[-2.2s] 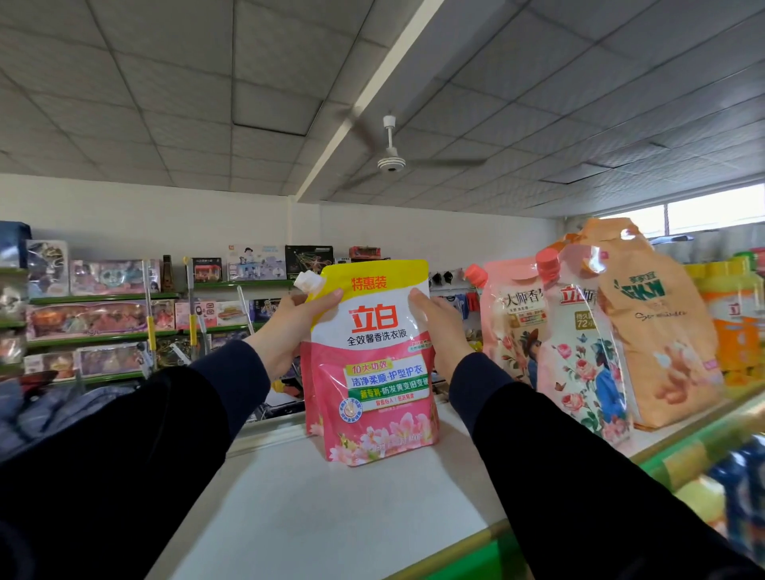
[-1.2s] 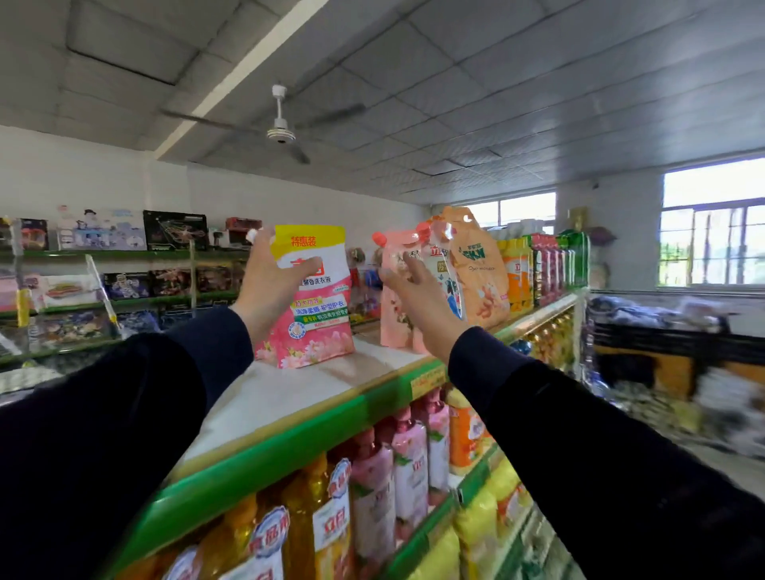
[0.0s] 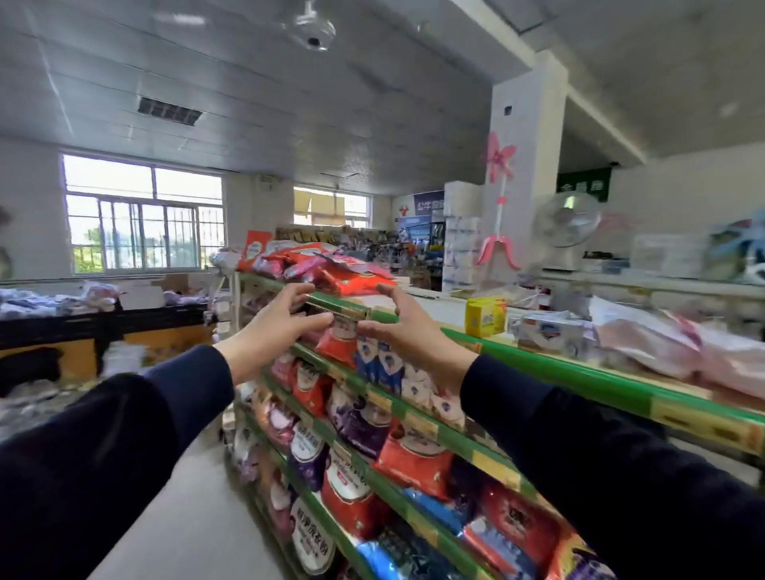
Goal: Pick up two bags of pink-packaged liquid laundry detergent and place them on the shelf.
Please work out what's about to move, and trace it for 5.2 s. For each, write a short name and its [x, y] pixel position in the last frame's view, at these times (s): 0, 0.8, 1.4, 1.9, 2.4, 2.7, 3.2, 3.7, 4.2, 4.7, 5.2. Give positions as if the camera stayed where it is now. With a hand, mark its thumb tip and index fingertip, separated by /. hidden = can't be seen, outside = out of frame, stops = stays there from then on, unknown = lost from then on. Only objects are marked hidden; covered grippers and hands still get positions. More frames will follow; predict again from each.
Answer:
pink Liby detergent pouch: [646, 338] [646, 338] [640, 331] [658, 255] [661, 254] [654, 287] [660, 291] [655, 282] [602, 261] [609, 261] [585, 203]
pink Liby detergent pouch: [729, 361] [729, 361] [750, 355] outside [733, 264] [740, 278] [740, 286] [753, 274] [731, 265] [760, 279] [741, 215]
left hand: [333, 313]/[318, 285] [603, 274]/[586, 275] [604, 303]/[592, 303] [637, 206]/[615, 189] [651, 238]/[641, 218] [701, 262]/[685, 238] [648, 259]/[626, 249] [660, 234]/[662, 242] [576, 228]/[570, 223] [586, 245]/[580, 247] [548, 187]/[545, 190]
right hand: [354, 321]/[374, 284] [655, 270]/[665, 264] [692, 325]/[684, 331] outside outside/[743, 235] [721, 231]/[727, 238] [735, 238]/[726, 245] outside/[764, 233] outside outside [752, 208]/[748, 209]

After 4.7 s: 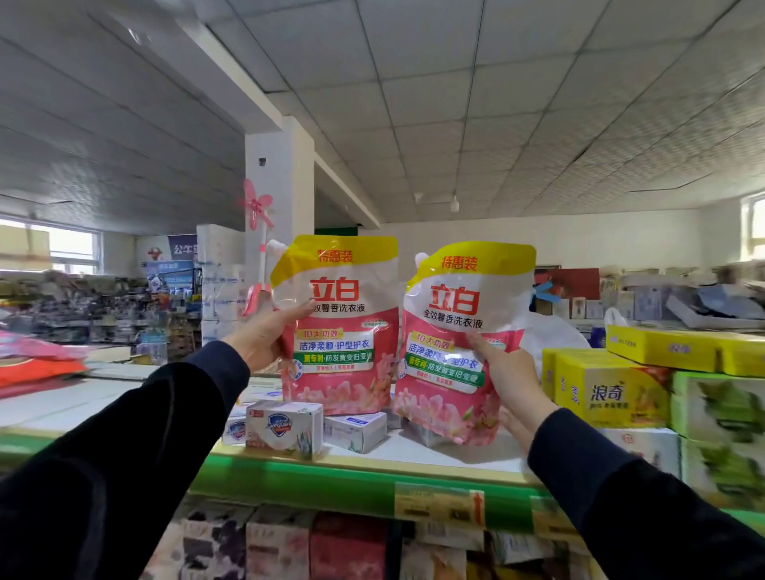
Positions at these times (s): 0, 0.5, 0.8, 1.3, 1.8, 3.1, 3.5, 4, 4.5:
pink Liby detergent pouch: [339, 325] [295, 259] [127, 264] hidden hidden hidden hidden hidden hidden
pink Liby detergent pouch: [460, 343] [431, 281] [318, 291] outside hidden hidden hidden hidden hidden
left hand: [319, 305]/[317, 305] [265, 235]/[263, 238] [79, 227]/[72, 235] unknown
right hand: [464, 328]/[464, 345] [443, 268]/[441, 269] [330, 278]/[324, 282] outside unknown

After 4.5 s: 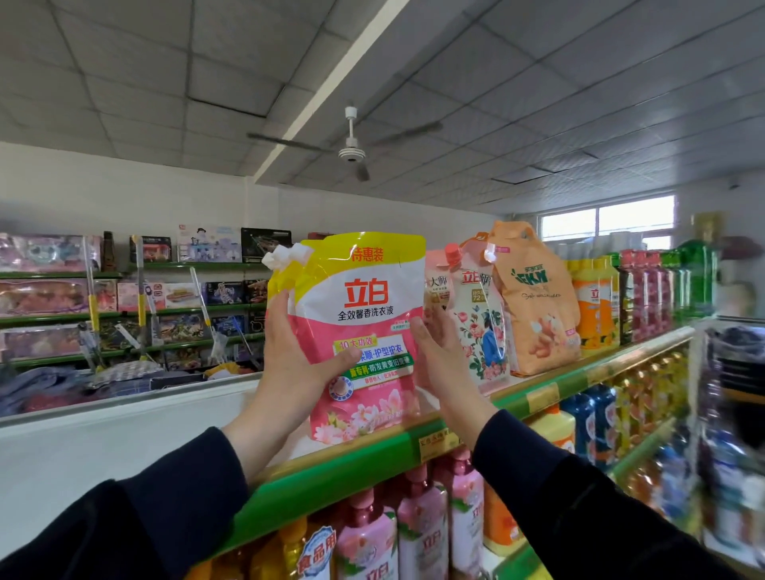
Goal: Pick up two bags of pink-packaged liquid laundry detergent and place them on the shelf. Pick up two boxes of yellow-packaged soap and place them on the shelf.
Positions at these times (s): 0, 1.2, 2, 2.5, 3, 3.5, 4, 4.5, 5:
pink Liby detergent pouch: [290, 313] hidden hidden hidden hidden hidden hidden [311, 327] [311, 327]

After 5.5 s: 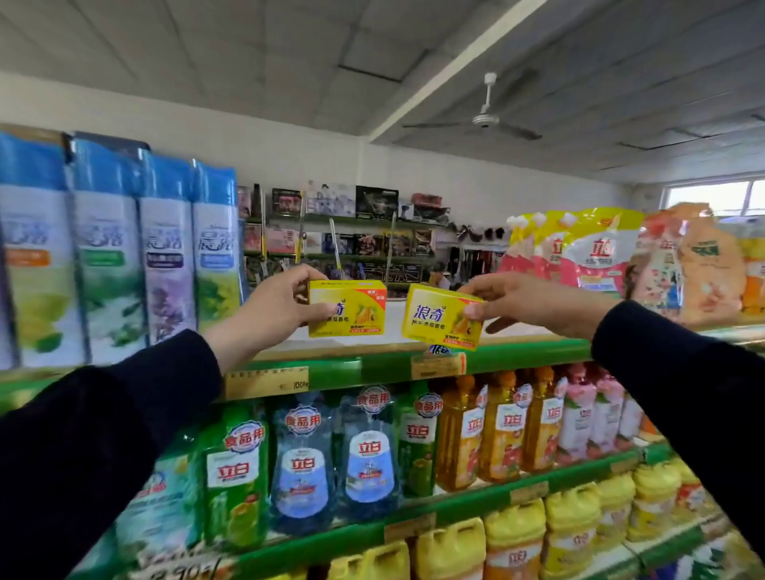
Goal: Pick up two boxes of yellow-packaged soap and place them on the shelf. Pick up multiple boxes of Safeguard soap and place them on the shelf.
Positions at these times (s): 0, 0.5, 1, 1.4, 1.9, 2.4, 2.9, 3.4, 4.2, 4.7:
yellow soap box: [348, 309] [315, 328] [318, 330] [317, 331] [317, 332] [311, 324] stops
yellow soap box: [443, 317] [391, 283] [311, 303] [310, 308] [307, 308] [307, 308] hidden hidden hidden hidden
left hand: [336, 308]/[331, 295] [305, 326]/[297, 301] [320, 335]/[281, 283] [324, 339]/[281, 294] [324, 333]/[279, 288] [408, 339]/[404, 286] outside unknown
right hand: [465, 309]/[457, 307] [405, 279]/[403, 277] [326, 297]/[320, 296] [340, 284]/[327, 293] [346, 292]/[341, 292] [432, 325]/[434, 305] outside unknown

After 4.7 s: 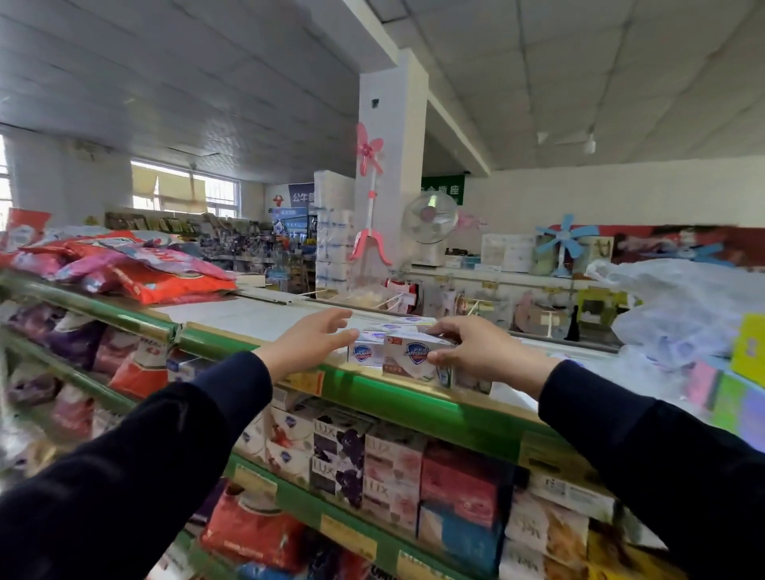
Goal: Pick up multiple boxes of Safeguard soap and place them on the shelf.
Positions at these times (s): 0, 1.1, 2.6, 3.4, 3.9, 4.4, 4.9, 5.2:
white and pink Safeguard soap box: [417, 355] [453, 364] hidden hidden hidden hidden hidden hidden
left hand: [359, 332]/[351, 313] [371, 345]/[364, 336] unknown
right hand: [426, 356]/[425, 332] [466, 361]/[467, 344] unknown

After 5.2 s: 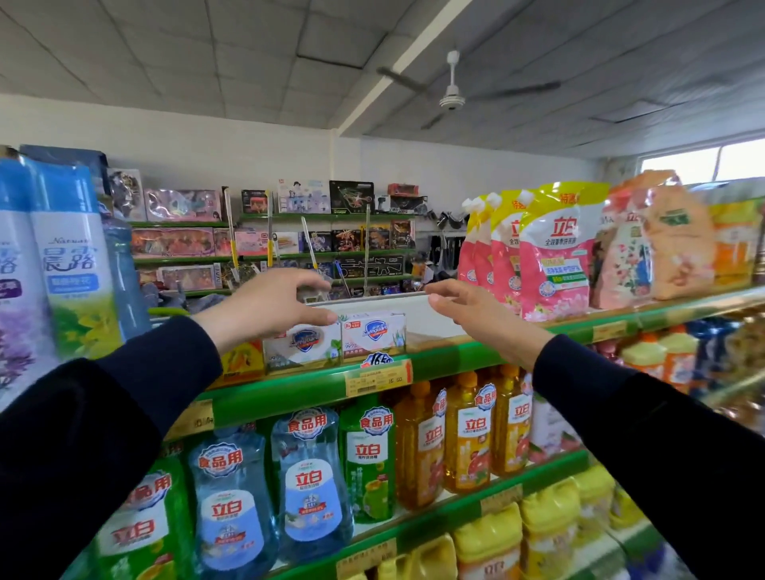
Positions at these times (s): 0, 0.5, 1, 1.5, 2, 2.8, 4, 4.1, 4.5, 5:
left hand: [340, 316]/[333, 287] [544, 373]/[547, 340] unknown
right hand: [430, 292]/[422, 287] [604, 366]/[595, 349] unknown

